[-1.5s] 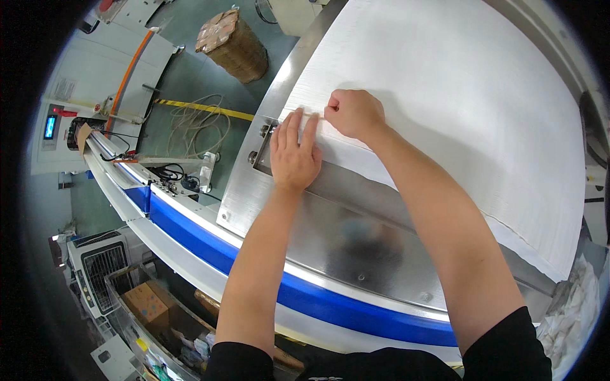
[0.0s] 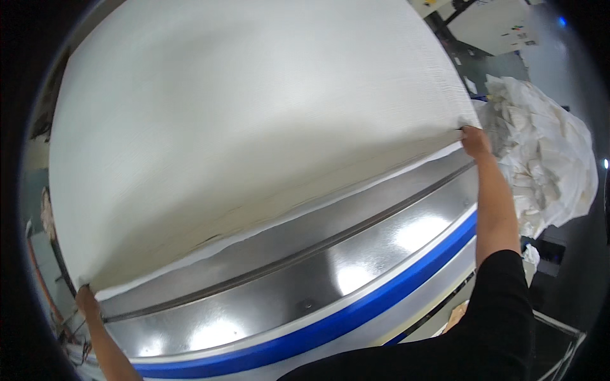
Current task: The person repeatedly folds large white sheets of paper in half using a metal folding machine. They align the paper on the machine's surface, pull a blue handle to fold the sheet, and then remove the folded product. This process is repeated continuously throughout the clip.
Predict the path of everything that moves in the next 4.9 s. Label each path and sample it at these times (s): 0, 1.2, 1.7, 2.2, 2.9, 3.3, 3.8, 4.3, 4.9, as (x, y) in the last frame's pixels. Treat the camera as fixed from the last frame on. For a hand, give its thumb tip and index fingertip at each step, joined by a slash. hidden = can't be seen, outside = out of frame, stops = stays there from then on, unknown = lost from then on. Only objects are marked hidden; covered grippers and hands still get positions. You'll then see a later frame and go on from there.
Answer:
long stack of folded white paper: (281, 208) (308, 332) (289, 342) hidden hidden hidden hidden hidden hidden
left hand: (86, 288)/(86, 291) (161, 377)/(160, 377) (141, 375)/(138, 375) (172, 368)/(166, 362) (200, 375)/(202, 376) (201, 369)/(203, 368) (196, 366)/(197, 362) (194, 365)/(194, 360) (184, 367)/(186, 367)
right hand: (464, 135)/(462, 131) (489, 222)/(492, 222) (483, 225)/(482, 222) (454, 250)/(451, 237) (422, 265)/(427, 266) (425, 254)/(429, 256) (425, 244)/(429, 246) (424, 243)/(427, 244) (421, 248)/(424, 236)

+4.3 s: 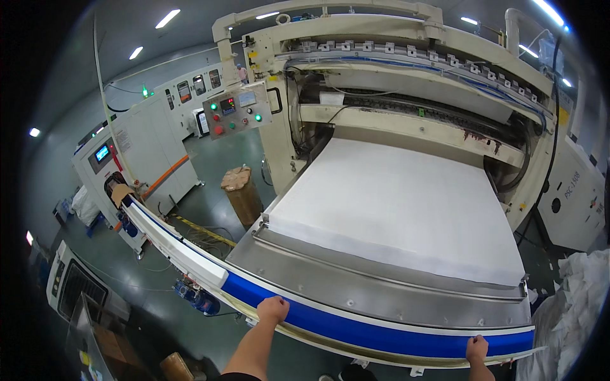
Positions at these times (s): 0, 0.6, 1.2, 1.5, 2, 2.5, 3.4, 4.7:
left hand: (284, 302)/(282, 304) (276, 296)/(272, 300) (276, 295)/(270, 299) (275, 295)/(269, 299) (273, 295)/(268, 299) (275, 295)/(270, 299) (278, 296)/(273, 300) (285, 299)/(283, 300)
right hand: (473, 339)/(474, 343) (469, 336)/(474, 333) (470, 341)/(482, 327) (472, 340)/(478, 332) (471, 340)/(474, 340) (471, 340)/(472, 342) (472, 340)/(474, 340) (474, 338)/(477, 339)

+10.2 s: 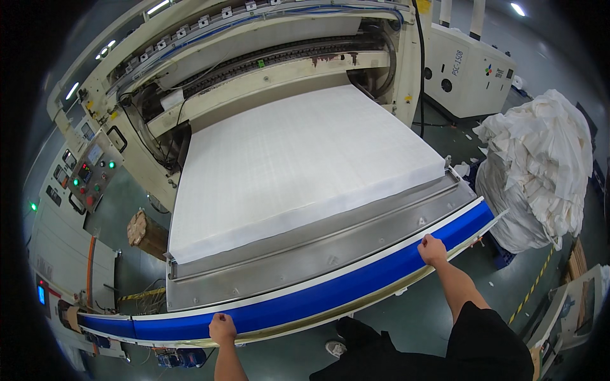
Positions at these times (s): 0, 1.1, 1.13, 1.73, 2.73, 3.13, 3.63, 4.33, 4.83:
long stack of folded white paper: hidden hidden hidden hidden hidden hidden (225, 242) (228, 247) (257, 242)
left hand: (224, 316)/(223, 318) (224, 316)/(223, 318) (224, 316)/(223, 318) (226, 317)/(225, 319) (240, 324)/(239, 326) (250, 326)/(248, 326) (254, 326)/(252, 326) (188, 261)/(181, 247) (186, 272)/(184, 259)
right hand: (422, 244)/(425, 244) (422, 245)/(425, 245) (422, 245)/(425, 245) (424, 246)/(427, 245) (410, 261)/(413, 259) (233, 254)/(235, 253) (188, 243)/(192, 243) (190, 242)/(192, 240) (223, 246)/(228, 242)

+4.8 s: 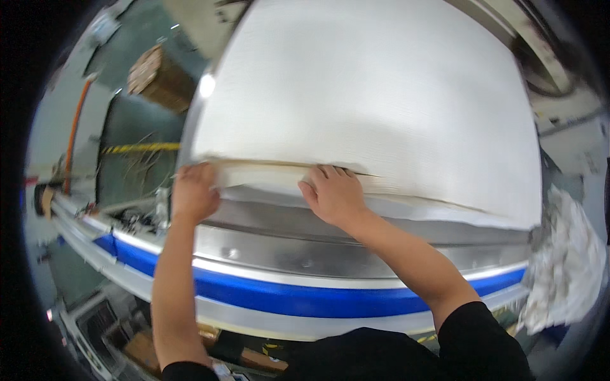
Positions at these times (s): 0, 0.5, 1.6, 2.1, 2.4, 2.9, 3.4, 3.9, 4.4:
long stack of folded white paper: (357, 189) (412, 203) (422, 213) (422, 238) (397, 290) (368, 308) (384, 299) (338, 295) (338, 295)
left hand: (214, 192)/(213, 167) (194, 172)/(197, 163) (166, 169)/(169, 161) (138, 205)/(147, 195) (164, 275)/(166, 269) (179, 278)/(174, 277) (208, 245)/(203, 236) (230, 254)/(225, 246) (251, 216)/(242, 203)
right hand: (308, 185)/(316, 176) (502, 207)/(498, 212) (535, 232)/(533, 225) (551, 254)/(550, 247) (535, 280)/(532, 276) (520, 290)/(519, 289) (499, 299)/(497, 291) (473, 294)/(473, 286) (453, 273)/(453, 269)

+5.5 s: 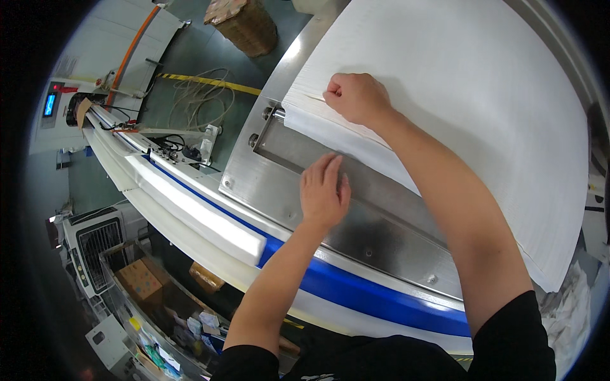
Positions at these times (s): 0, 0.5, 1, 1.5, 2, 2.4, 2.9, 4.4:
long stack of folded white paper: (405, 167) (412, 179) (460, 217) (494, 242) (493, 243) (499, 261) (415, 308) (326, 267)
left hand: (341, 176)/(337, 155) (306, 130)/(309, 114) (280, 137)/(298, 116) (254, 101)/(255, 98) (240, 108)/(247, 103) (215, 120)/(228, 113) (212, 232)/(213, 227) (316, 160)/(307, 143)
right hand: (333, 94)/(335, 95) (331, 99)/(336, 98) (512, 239)/(509, 243) (547, 279)/(544, 282) (548, 294)/(549, 287) (554, 318)/(556, 310) (515, 343)/(515, 343) (492, 277)/(493, 277)

